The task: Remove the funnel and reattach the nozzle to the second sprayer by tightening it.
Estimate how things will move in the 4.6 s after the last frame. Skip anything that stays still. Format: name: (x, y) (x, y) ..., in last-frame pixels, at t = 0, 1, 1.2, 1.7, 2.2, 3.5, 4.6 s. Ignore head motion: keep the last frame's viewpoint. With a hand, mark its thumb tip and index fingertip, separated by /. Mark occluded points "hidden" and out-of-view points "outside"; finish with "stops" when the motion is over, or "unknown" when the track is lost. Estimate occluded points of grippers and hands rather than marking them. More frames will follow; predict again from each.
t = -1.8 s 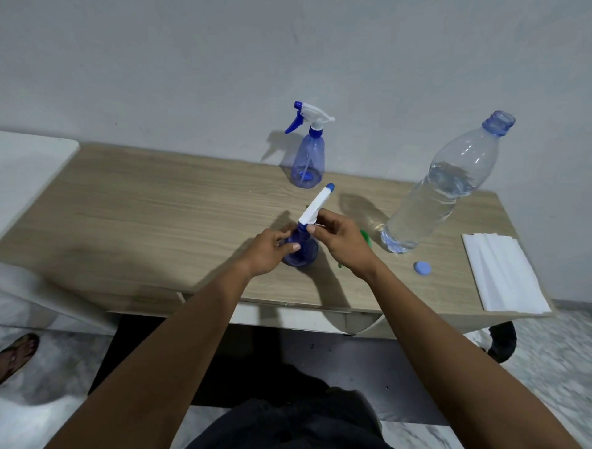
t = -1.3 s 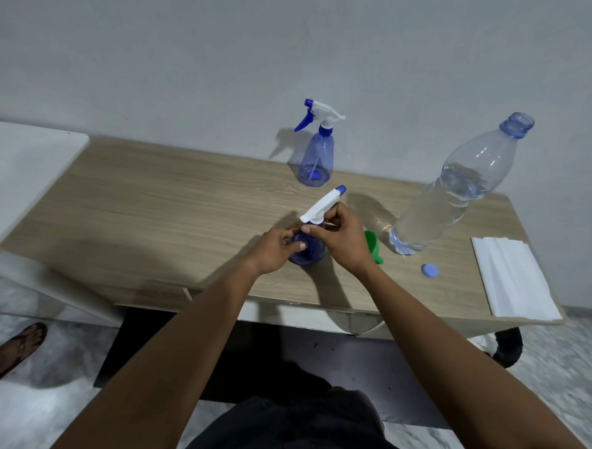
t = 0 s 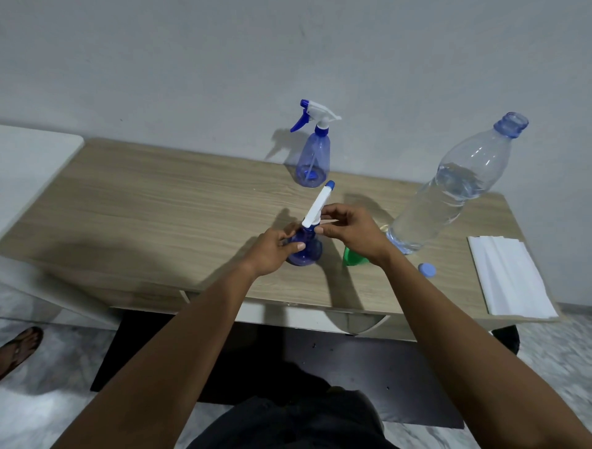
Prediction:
round blue spray bottle: (306, 237) (306, 237) (307, 239) (300, 256) (300, 268) (296, 277) (300, 275)
left hand: (300, 246)/(302, 242) (301, 244)/(301, 228) (302, 247)/(301, 240) (296, 264)/(300, 254) (302, 270)/(301, 268) (297, 274)/(296, 277) (302, 272)/(301, 274)
right hand: (317, 232)/(314, 216) (309, 229)/(305, 219) (308, 231)/(305, 221) (298, 234)/(291, 227) (294, 237)/(304, 224) (286, 241)/(288, 247) (291, 240)/(293, 244)

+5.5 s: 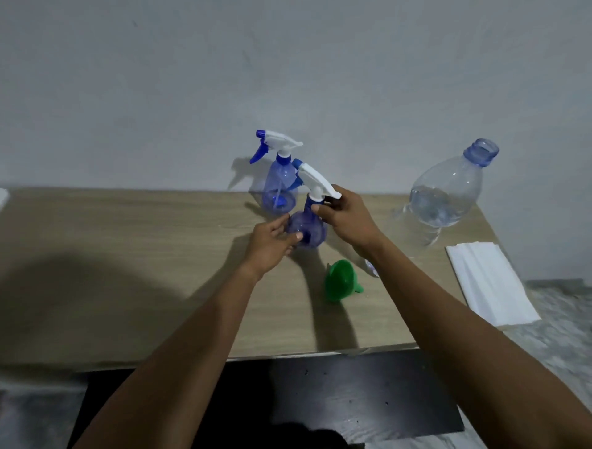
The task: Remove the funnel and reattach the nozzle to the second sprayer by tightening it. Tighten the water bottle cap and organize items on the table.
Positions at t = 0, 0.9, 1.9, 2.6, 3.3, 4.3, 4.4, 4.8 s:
round blue spray bottle: (310, 216) (322, 177) (413, 196) stops
large clear water bottle: (432, 213) (432, 213) (432, 213) (433, 222) (448, 228) (441, 226) stops
light blue bottle cap: hidden hidden (417, 291) (475, 224) (499, 152) (497, 153) (493, 152) (499, 155)
left hand: (301, 238)/(290, 218) (311, 209)/(308, 195) (447, 249)/(392, 199) (458, 235)/(420, 191) (488, 195)/(445, 157) (473, 192)/(441, 155) stops
right hand: (317, 213)/(314, 200) (320, 193)/(327, 180) (412, 292)/(417, 281) (471, 228)/(465, 219) (496, 149)/(472, 126) (491, 158)/(474, 146) (483, 157)/(477, 149) (493, 159)/(470, 144)

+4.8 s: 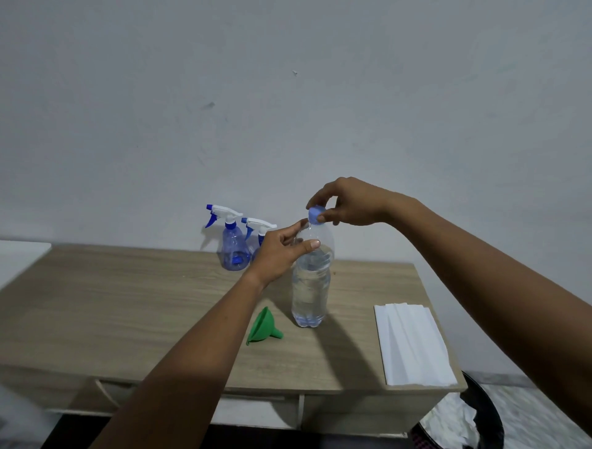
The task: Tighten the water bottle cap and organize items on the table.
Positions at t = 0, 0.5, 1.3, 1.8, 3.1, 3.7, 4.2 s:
large clear water bottle: (312, 271) (312, 272) (312, 272) (312, 272) (312, 267) (312, 267) (316, 259)
light blue bottle cap: (315, 215) (314, 213) (316, 215) (315, 215) (315, 214) (314, 214) (319, 203)
green funnel: (264, 327) (264, 327) (264, 327) (264, 327) (271, 328) (264, 318) (274, 290)
left hand: (318, 243)/(307, 219) (316, 245)/(309, 221) (318, 243)/(308, 220) (316, 244)/(307, 219) (260, 336)/(277, 310) (273, 333)/(261, 306) (285, 292)/(273, 280)
right hand: (318, 218)/(309, 210) (309, 214)/(316, 215) (317, 219)/(309, 213) (309, 214)/(318, 214) (299, 282)/(314, 257) (293, 296)/(318, 264) (302, 287)/(321, 257)

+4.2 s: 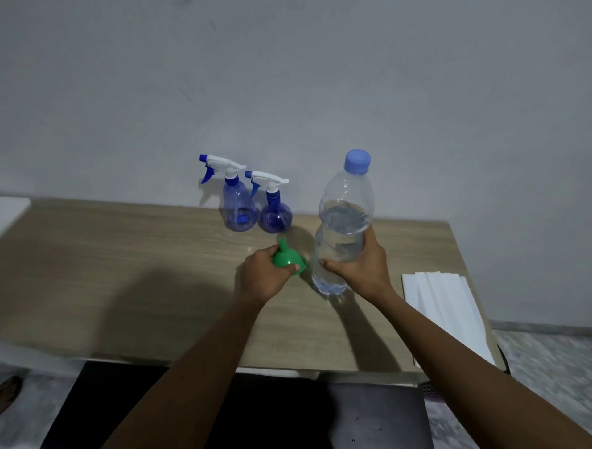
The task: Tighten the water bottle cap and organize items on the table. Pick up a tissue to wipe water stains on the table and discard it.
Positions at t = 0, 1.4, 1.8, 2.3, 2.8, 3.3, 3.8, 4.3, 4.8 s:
large clear water bottle: (342, 230) (355, 173) stops
light blue bottle cap: (357, 161) (371, 111) stops
green funnel: (288, 258) (314, 222) stops
white tissue sheet: (447, 313) (447, 313) (447, 313) (447, 313) (437, 310) (436, 302) (454, 310) (464, 299) (474, 291)
left hand: (302, 265)/(287, 248) (319, 232)/(308, 214) (318, 279)/(319, 258) (393, 352)/(400, 330) (411, 345)/(404, 304) (415, 341)/(405, 303) (449, 345)/(435, 306) (443, 346)/(430, 306) (441, 345)/(440, 310)
right hand: (323, 261)/(347, 224) (336, 216)/(361, 190) (353, 268)/(372, 252) (436, 355)/(448, 345) (423, 340)/(431, 335) (459, 326)/(457, 327) (503, 323)/(495, 325) (506, 317)/(504, 311) (527, 302)/(512, 279)

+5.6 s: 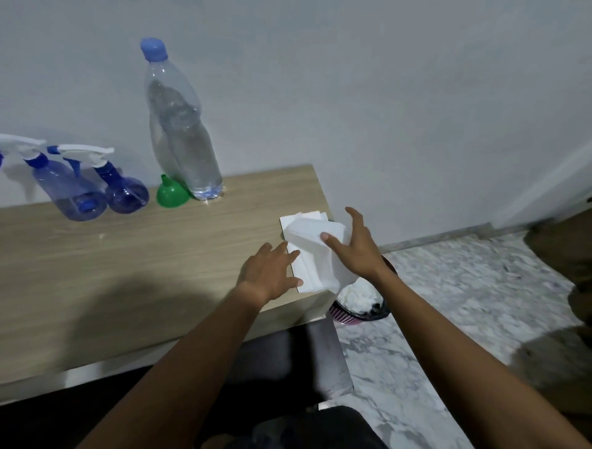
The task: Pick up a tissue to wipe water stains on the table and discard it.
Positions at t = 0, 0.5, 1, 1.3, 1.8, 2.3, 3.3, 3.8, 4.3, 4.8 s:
white tissue sheet: (323, 246) (328, 233) (185, 257) (73, 240) (47, 237) (46, 240) (32, 287) (16, 317) (31, 301) (25, 325)
left hand: (301, 280)/(297, 250) (302, 279)/(297, 248) (136, 288)/(125, 266) (50, 319)/(28, 282) (50, 323)/(30, 279) (50, 322)/(28, 279) (31, 351)/outside (19, 374)/outside stops
right hand: (323, 235)/(345, 212) (338, 226)/(351, 244) (182, 238)/(179, 240) (77, 226)/(73, 220) (40, 269)/(52, 249) (35, 265)/(43, 246) (46, 307)/(39, 301) (35, 309)/(16, 318) (29, 343)/(44, 304) (37, 351)/(41, 325)

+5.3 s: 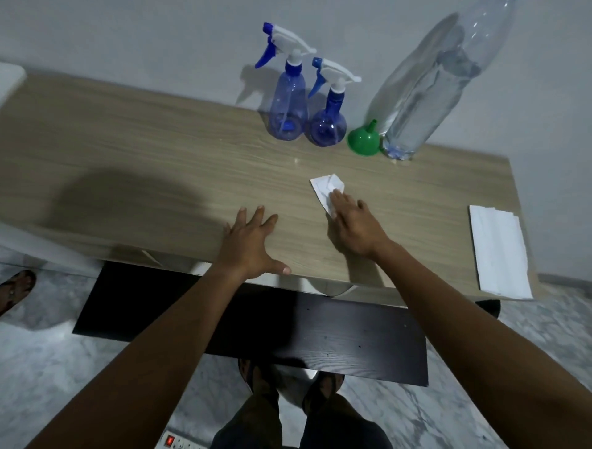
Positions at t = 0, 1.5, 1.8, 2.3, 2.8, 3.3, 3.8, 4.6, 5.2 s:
white tissue sheet: (329, 191) (333, 220) (333, 240) (361, 157) (359, 158) (371, 170) (382, 167) (402, 168) (392, 166)
left hand: (291, 271)/(275, 212) (314, 276)/(297, 219) (316, 274)/(297, 219) (334, 246)/(320, 189) (335, 244)/(321, 187) (335, 245)/(321, 187) (335, 244)/(320, 188) (369, 242)/(353, 193) (369, 242)/(352, 193)
right hand: (332, 214)/(332, 198) (352, 255)/(339, 235) (362, 255)/(345, 247) (376, 164)/(373, 172) (355, 175)/(353, 162) (371, 183)/(374, 171) (380, 185)/(386, 170) (407, 174)/(409, 169) (403, 173)/(395, 178)

